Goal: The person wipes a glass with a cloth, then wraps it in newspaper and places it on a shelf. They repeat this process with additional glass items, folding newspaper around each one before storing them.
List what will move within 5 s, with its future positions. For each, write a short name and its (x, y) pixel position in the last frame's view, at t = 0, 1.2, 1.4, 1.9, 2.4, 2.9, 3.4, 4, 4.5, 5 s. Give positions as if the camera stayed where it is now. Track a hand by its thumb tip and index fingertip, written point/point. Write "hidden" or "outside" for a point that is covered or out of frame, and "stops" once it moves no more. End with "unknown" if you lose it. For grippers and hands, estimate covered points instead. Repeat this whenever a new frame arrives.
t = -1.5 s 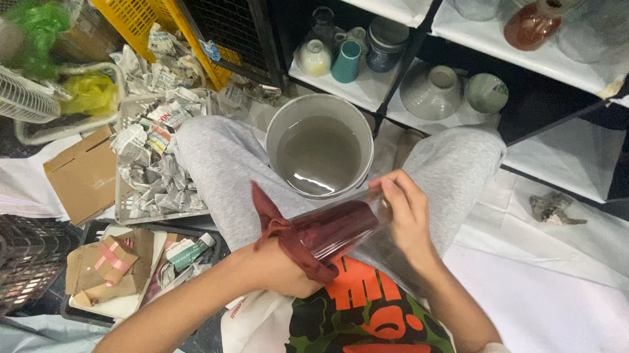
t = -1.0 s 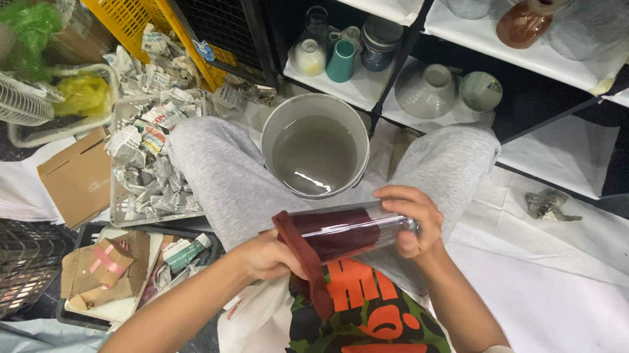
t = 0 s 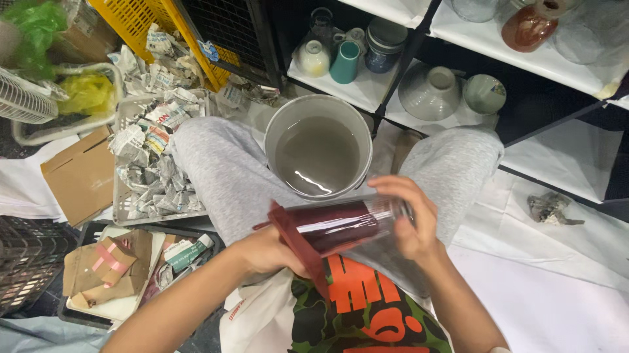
tall clear ribbed glass: (349, 225) (348, 229) (360, 240) (343, 230) (380, 228) (325, 192) (333, 185) (361, 182) (411, 214) (523, 190)
dark red cloth: (314, 235) (319, 242) (323, 250) (315, 240) (270, 204) (325, 194) (295, 161) (324, 222) (348, 232) (411, 228)
left hand: (301, 272)/(317, 250) (313, 269)/(334, 237) (314, 268)/(340, 248) (331, 274)/(356, 249) (311, 235)/(318, 200) (346, 214)/(344, 218) (305, 151)/(315, 153) (357, 239)/(346, 187) (376, 262)/(375, 200) (442, 246)/(441, 227)
right hand: (401, 216)/(385, 190) (408, 219)/(385, 193) (403, 254)/(399, 212) (387, 190)/(376, 194) (424, 182)/(401, 187) (388, 185)/(349, 183) (330, 237)/(360, 199) (339, 232)/(375, 220) (411, 242)/(393, 210) (529, 190)/(552, 170)

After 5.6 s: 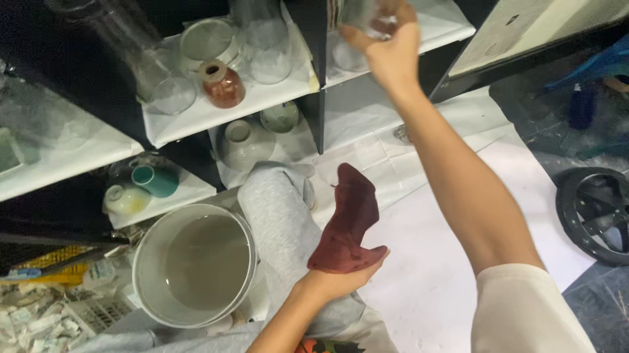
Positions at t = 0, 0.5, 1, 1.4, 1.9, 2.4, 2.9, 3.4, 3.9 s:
dark red cloth: (348, 226) (333, 237) (270, 273) (216, 288) (212, 286) (262, 263) (287, 281) (267, 243) (140, 280)
left hand: (379, 256)/(379, 215) (365, 274)/(372, 257) (284, 229)/(258, 207) (198, 297)/(173, 219) (188, 278)/(172, 230) (202, 261)/(200, 240) (220, 300)/(231, 286) (159, 290)/(182, 260) outside
right hand: (343, 31)/(375, 6) (334, 22)/outside (346, 36)/outside (387, 81)/(403, 71) (279, 190)/(285, 187) (247, 223)/(246, 213) (234, 281)/(212, 265) (211, 247)/(209, 232) (29, 332)/(9, 321)

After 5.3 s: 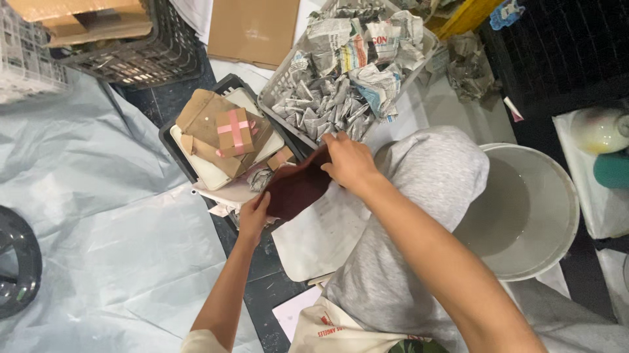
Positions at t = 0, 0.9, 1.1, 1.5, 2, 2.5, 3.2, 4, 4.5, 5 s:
newspaper sheet with blue headline: hidden hidden hidden (346, 111) (330, 114) (387, 151) (532, 342) outside outside outside
left hand: (268, 193)/(274, 190) (247, 195)/(235, 185) (271, 175)/(265, 168) (355, 118)/(340, 107) (318, 101)/(326, 103) (389, 145)/(389, 112) (553, 310)/(553, 314) outside outside outside
right hand: (328, 167)/(331, 144) (336, 188)/(343, 182) (339, 195)/(344, 194) (334, 199)/(341, 198) (325, 214)/(337, 209) (375, 289)/(378, 266) (531, 344)/(554, 331) (547, 344)/(566, 341) (548, 348)/(569, 346) outside/(576, 352)

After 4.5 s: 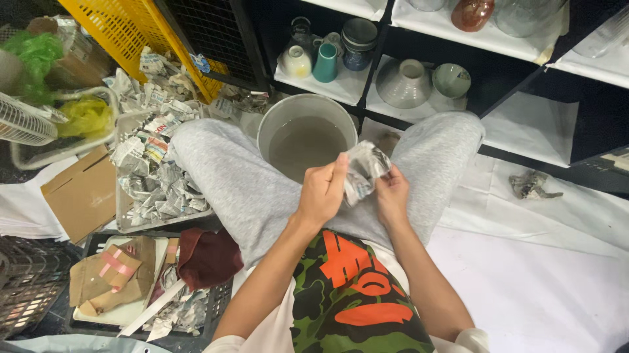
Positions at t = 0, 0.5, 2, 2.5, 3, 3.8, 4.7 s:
newspaper sheet with blue headline: (364, 171) (359, 164) (322, 148) (346, 163) (339, 164) (233, 175) (231, 193)
left hand: (344, 161)/(340, 181) (351, 182)/(345, 144) (335, 156)/(331, 147) (363, 166)/(357, 152) (326, 144)/(323, 134) (197, 188)/(160, 152) (231, 237)/(253, 207)
right hand: (373, 176)/(374, 163) (372, 174)/(376, 162) (361, 194)/(371, 152) (360, 185)/(358, 169) (377, 166)/(373, 164) (277, 146)/(280, 135) (271, 169)/(282, 146)

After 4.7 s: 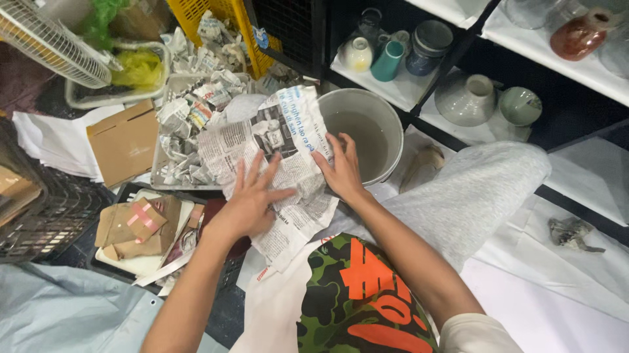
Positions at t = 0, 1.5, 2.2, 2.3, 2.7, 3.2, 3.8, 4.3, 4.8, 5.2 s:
newspaper sheet with blue headline: (273, 172) (283, 173) (274, 181) (271, 183) (279, 175) (283, 168) (290, 170) (270, 175) (278, 174) (279, 167)
green rectangular divided dish: hidden outside (280, 169) (276, 172) (271, 180) (276, 180) hidden hidden hidden hidden
left hand: (266, 215)/(292, 190) (307, 211)/(302, 183) (254, 207)/(228, 197) (245, 209)/(246, 203) (245, 207)/(251, 202) (263, 193)/(249, 180) (272, 190)/(244, 172) (276, 199)/(268, 183) (276, 206)/(282, 200) (298, 214)/(287, 200)
right hand: (316, 156)/(330, 135) (363, 3)/(376, 0) (276, 201)/(281, 190) (271, 206)/(276, 193) (263, 218)/(266, 203) (267, 225)/(266, 209) (320, 177)/(321, 163) (284, 190)/(279, 187) (307, 161)/(297, 162) (309, 160)/(297, 162)

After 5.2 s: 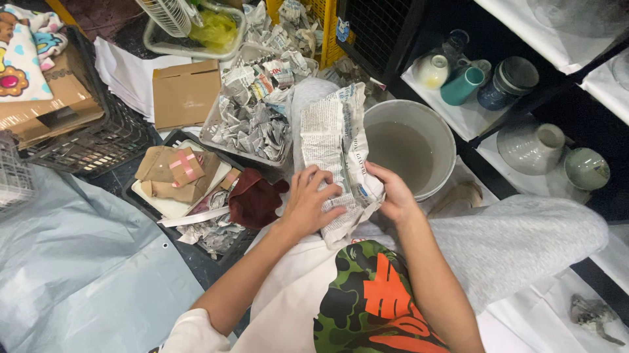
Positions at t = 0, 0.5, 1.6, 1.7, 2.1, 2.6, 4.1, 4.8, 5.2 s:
newspaper sheet with blue headline: (339, 162) (328, 170) (329, 173) (329, 172) (323, 161) (330, 153) (412, 206) (416, 202) (418, 203)
left hand: (344, 213)/(339, 196) (328, 204)/(329, 173) (317, 218)/(324, 200) (317, 218)/(323, 201) (323, 203)/(321, 192) (328, 193)/(322, 189) (397, 234)/(404, 204) (432, 209)/(416, 170) (438, 206)/(429, 194)
right hand: (368, 165)/(354, 163) (338, 181)/(335, 178) (346, 187)/(336, 168) (349, 183)/(338, 165) (357, 208)/(344, 188) (344, 193)/(341, 190) (408, 236)/(418, 203) (406, 236)/(414, 209) (405, 237)/(413, 210)

